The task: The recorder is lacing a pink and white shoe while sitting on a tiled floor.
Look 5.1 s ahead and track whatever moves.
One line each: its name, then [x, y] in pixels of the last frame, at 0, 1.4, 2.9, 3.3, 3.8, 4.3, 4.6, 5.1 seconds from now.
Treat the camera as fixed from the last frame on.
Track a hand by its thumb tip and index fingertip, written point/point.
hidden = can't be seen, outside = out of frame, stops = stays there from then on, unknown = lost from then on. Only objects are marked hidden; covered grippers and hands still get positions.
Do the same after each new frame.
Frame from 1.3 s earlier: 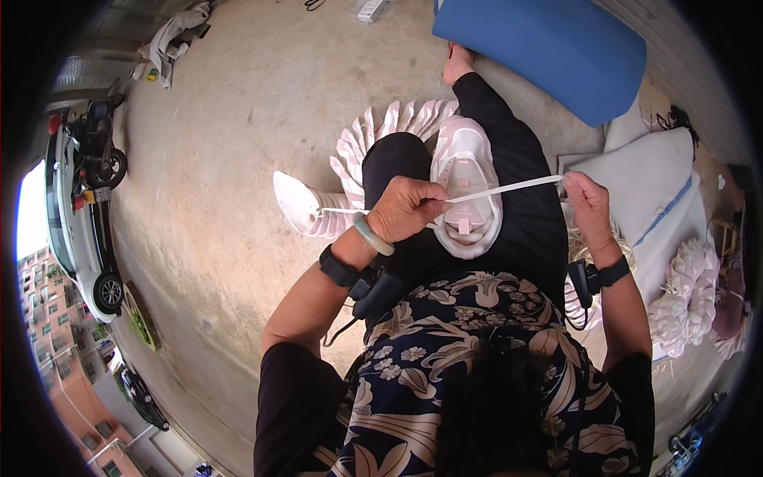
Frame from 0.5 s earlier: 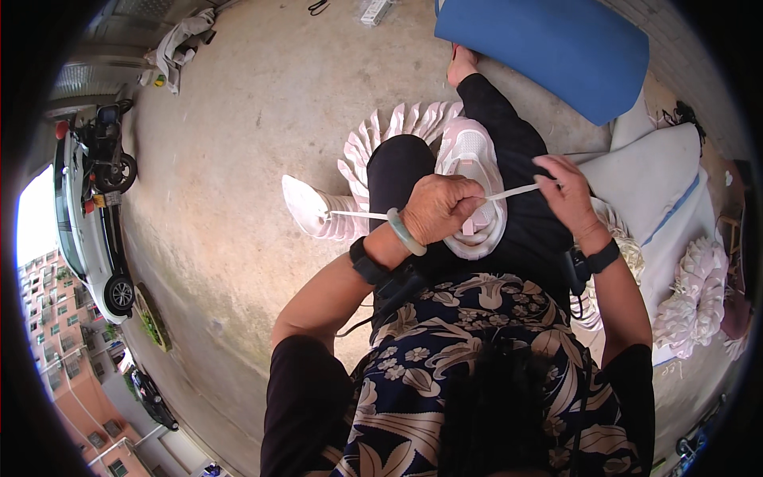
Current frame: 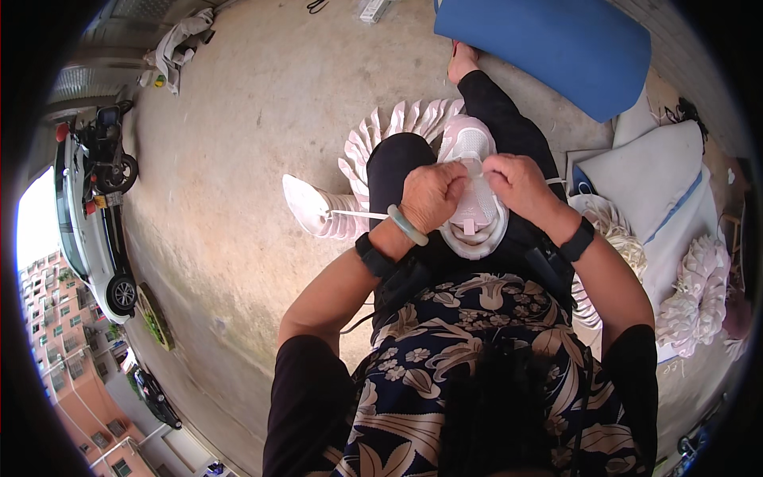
white flat shoelace: [477, 175] [481, 158] [469, 157] [474, 164] stops
left hand: [462, 180]/[464, 175] [470, 161]/[461, 156] [464, 195]/[452, 173] [453, 200]/[450, 172] [460, 207]/[456, 172] [464, 168]/[465, 157] stops
right hand: [492, 174]/[489, 174] [497, 158]/[498, 159] [478, 154]/[481, 150] [482, 183]/[489, 152] [484, 188]/[489, 161] [488, 170]/[491, 163] [488, 169]/[492, 168] [482, 166]/[485, 165]

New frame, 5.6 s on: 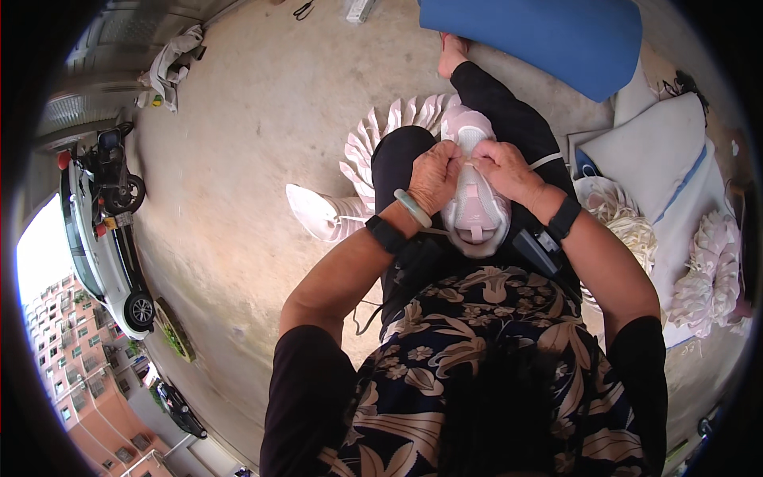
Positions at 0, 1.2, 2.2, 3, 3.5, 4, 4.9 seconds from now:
white flat shoelace: [469, 159] [470, 160] [465, 159] [468, 159] [460, 166] [463, 164] [446, 169]
left hand: [460, 161]/[457, 156] [430, 173]/[434, 162] [299, 157]/[297, 155] [246, 159]/[245, 153] [184, 169]/[184, 167] [116, 180]/[121, 180] [227, 183]/[226, 197]
right hand: [475, 161]/[477, 160] [516, 171]/[511, 165] [533, 151]/[520, 138] [551, 160]/[542, 150] [712, 187]/[709, 171] [658, 135]/[654, 112] [676, 178]/[677, 183]

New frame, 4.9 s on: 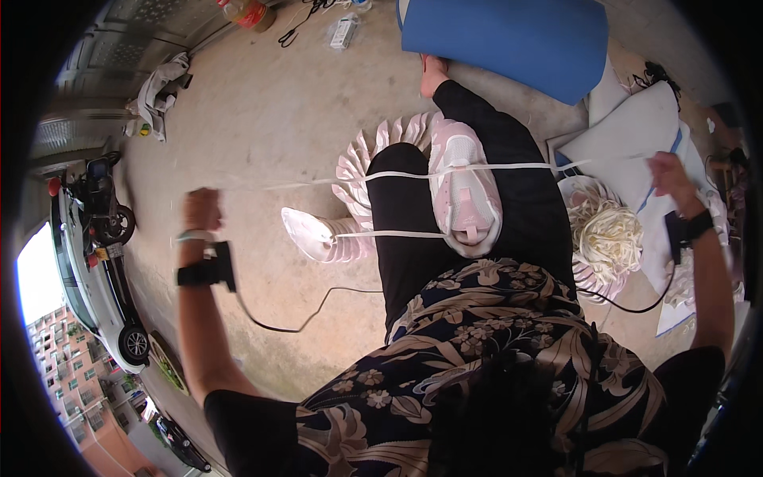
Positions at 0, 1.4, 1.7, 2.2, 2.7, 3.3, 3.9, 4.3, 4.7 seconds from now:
pink and white shoe: [465, 188] [480, 185] stops
white flat shoelace: [459, 169] [482, 152] [482, 153] [479, 153] [473, 162] [475, 163] [476, 161] [478, 162] [483, 163]
left hand: [227, 182]/[225, 196] [471, 188]/[480, 176] [471, 187]/[480, 172] [470, 187]/[480, 172] [455, 178]/[453, 172] [451, 169]/[453, 177] [454, 164]/[451, 159] [457, 161]/[452, 151] [472, 180]/[464, 146]
right hand: [666, 179]/[667, 183] [496, 162]/[495, 162] [497, 162]/[494, 163] [491, 161]/[492, 163] [491, 164]/[498, 162] [493, 163]/[503, 166] [492, 164]/[503, 157] [490, 174]/[499, 158] [501, 173]/[498, 163]

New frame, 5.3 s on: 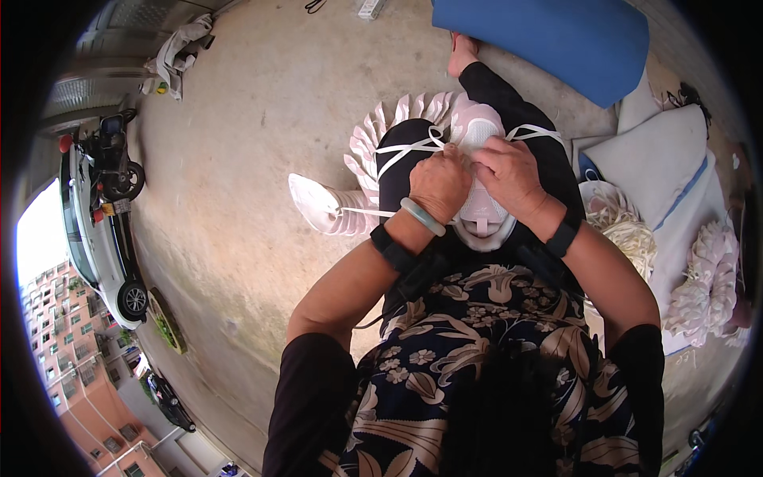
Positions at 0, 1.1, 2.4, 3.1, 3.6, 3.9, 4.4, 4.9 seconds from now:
white flat shoelace: [469, 153] [464, 155] [468, 154] [494, 141] [466, 154] [483, 148] [501, 145] [494, 148]
left hand: [461, 167]/[451, 155] [457, 172]/[454, 152] [456, 166]/[464, 154] [457, 239]/[464, 213] [455, 233]/[457, 223] [465, 146]/[462, 137] [484, 159]/[485, 152] [483, 162]/[479, 150]
right hand: [481, 165]/[480, 158] [467, 168]/[477, 157] [475, 167]/[478, 161] [622, 230]/[618, 241] [654, 153]/[648, 185] [618, 215]/[618, 239] [528, 182]/[537, 168] [499, 164]/[498, 162]

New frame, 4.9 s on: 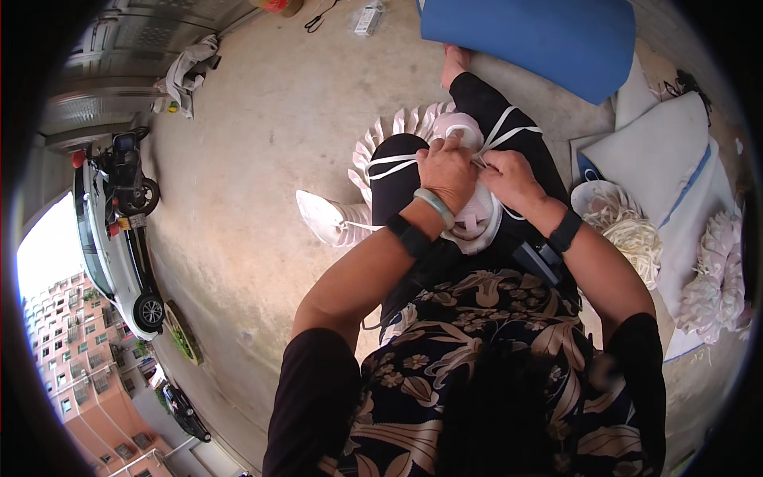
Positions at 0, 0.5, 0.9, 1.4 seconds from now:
white flat shoelace: [480, 155] [469, 155] [468, 159] [460, 164]
left hand: [470, 169]/[466, 158] [442, 189]/[441, 171] [290, 295]/[286, 292] [211, 233]/[219, 219]
right hand: [485, 170]/[485, 169] [526, 166]/[519, 169] [637, 253]/[633, 253] [574, 179]/[572, 179]

